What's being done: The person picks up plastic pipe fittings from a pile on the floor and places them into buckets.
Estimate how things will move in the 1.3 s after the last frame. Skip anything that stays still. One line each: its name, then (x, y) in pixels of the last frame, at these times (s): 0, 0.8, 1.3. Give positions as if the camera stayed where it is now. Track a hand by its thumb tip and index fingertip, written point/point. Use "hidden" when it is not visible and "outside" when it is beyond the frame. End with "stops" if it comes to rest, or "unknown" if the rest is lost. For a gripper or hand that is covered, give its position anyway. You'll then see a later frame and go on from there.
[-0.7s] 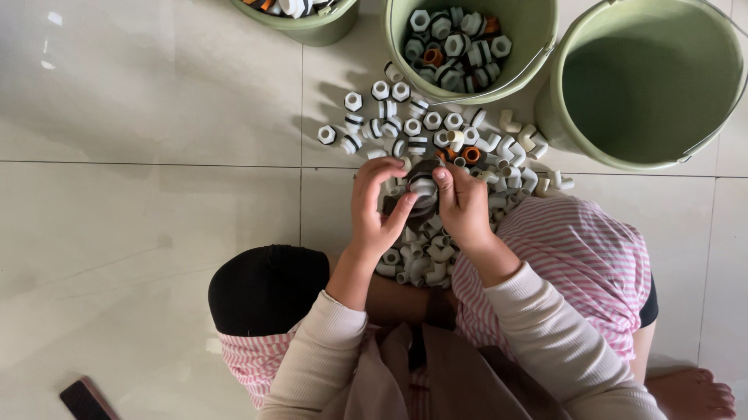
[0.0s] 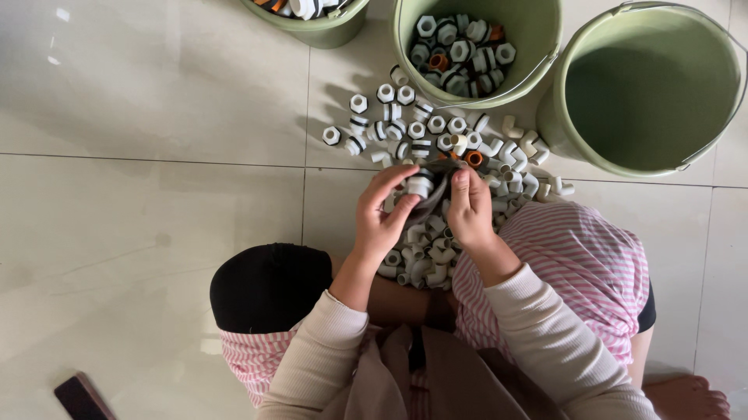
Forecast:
dark brown cloth: (432, 196) (431, 207) (431, 211)
right hand: (467, 174)/(440, 167) (453, 170)/(433, 181) (444, 164)/(436, 192)

